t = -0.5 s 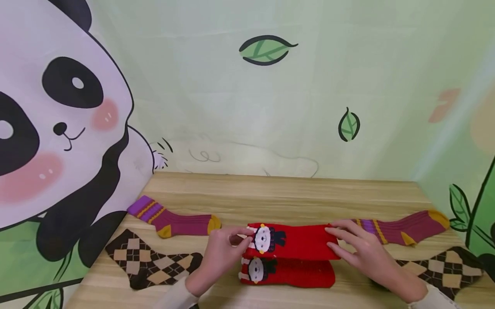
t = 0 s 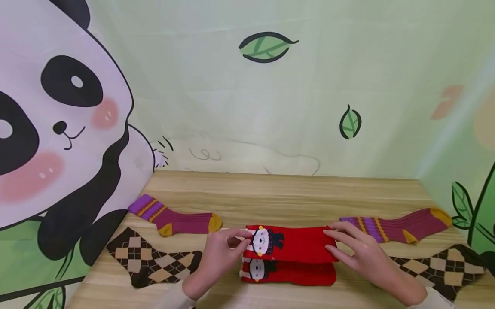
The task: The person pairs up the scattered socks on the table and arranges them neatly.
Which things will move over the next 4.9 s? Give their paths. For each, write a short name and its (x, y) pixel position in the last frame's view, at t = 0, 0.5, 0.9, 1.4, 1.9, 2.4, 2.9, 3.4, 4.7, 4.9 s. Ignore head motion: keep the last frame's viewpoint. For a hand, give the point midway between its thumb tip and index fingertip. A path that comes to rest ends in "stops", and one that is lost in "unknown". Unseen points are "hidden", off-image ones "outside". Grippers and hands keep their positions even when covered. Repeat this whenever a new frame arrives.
red sock with bunny picture: (291, 245) (289, 252) (287, 259) stops
left hand: (247, 232) (245, 239) (243, 245) (244, 249) (244, 252) (244, 254) (244, 255) (253, 252) (254, 268) (254, 265)
right hand: (316, 235) (314, 241) (310, 247) (308, 253) (310, 255) (310, 257) (310, 256) (301, 258) (303, 269) (303, 265)

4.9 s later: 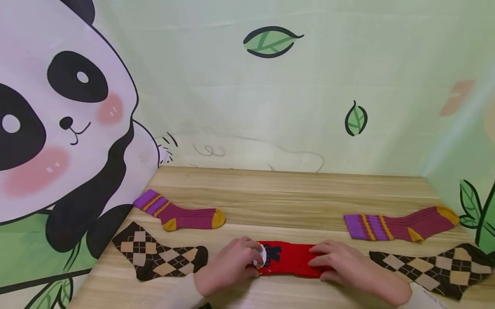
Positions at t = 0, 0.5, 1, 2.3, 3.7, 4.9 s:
red sock with bunny picture: (288, 258) (289, 245) (289, 228) (285, 195) (285, 182) (285, 182)
left hand: (257, 260) (258, 247) (257, 229) (260, 198) (263, 192) (239, 196)
right hand: (306, 262) (305, 248) (304, 232) (299, 202) (294, 194) (269, 193)

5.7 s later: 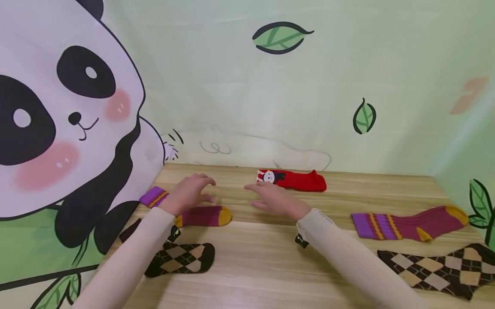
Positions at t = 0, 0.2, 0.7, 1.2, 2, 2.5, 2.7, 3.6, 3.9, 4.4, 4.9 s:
left hand: (215, 189) (208, 186) (195, 182) (181, 183) (171, 190) (170, 194) (171, 195) (171, 195) (170, 195) (171, 195) (167, 189)
right hand: (245, 193) (239, 194) (228, 197) (213, 200) (204, 208) (203, 210) (204, 211) (205, 214) (205, 214) (206, 215) (210, 213)

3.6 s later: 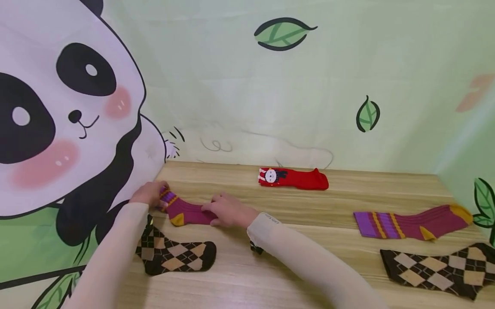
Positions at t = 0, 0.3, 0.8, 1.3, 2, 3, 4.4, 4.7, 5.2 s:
purple sock with yellow stripes: (186, 211) (187, 211) (186, 211) (186, 212) (186, 212) (194, 204) (214, 204) (223, 206) (238, 210)
left hand: (172, 194) (172, 194) (172, 193) (168, 187) (165, 184) (164, 176) (171, 181) (177, 184) (187, 190)
right hand: (206, 212) (206, 213) (208, 213) (211, 211) (211, 209) (214, 206) (242, 204) (251, 205) (269, 207)

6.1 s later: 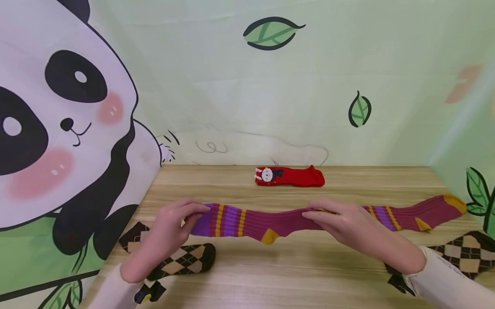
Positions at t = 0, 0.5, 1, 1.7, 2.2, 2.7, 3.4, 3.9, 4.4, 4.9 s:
purple sock with yellow stripes: (265, 224) (278, 234) (286, 241) (293, 258) (295, 265) (298, 269) stops
left hand: (205, 208) (217, 215) (225, 223) (234, 239) (237, 245) (241, 248) stops
right hand: (302, 214) (318, 223) (326, 228) (326, 238) (330, 245) (329, 248) (329, 254) stops

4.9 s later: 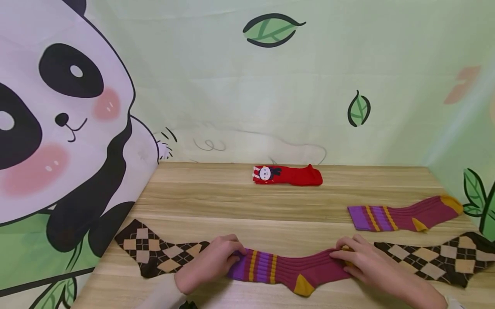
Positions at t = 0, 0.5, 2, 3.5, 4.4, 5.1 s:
left hand: (241, 246) (241, 246) (289, 216) (355, 194) (361, 201) (359, 211)
right hand: (325, 253) (326, 253) (365, 211) (395, 185) (410, 191) (411, 196)

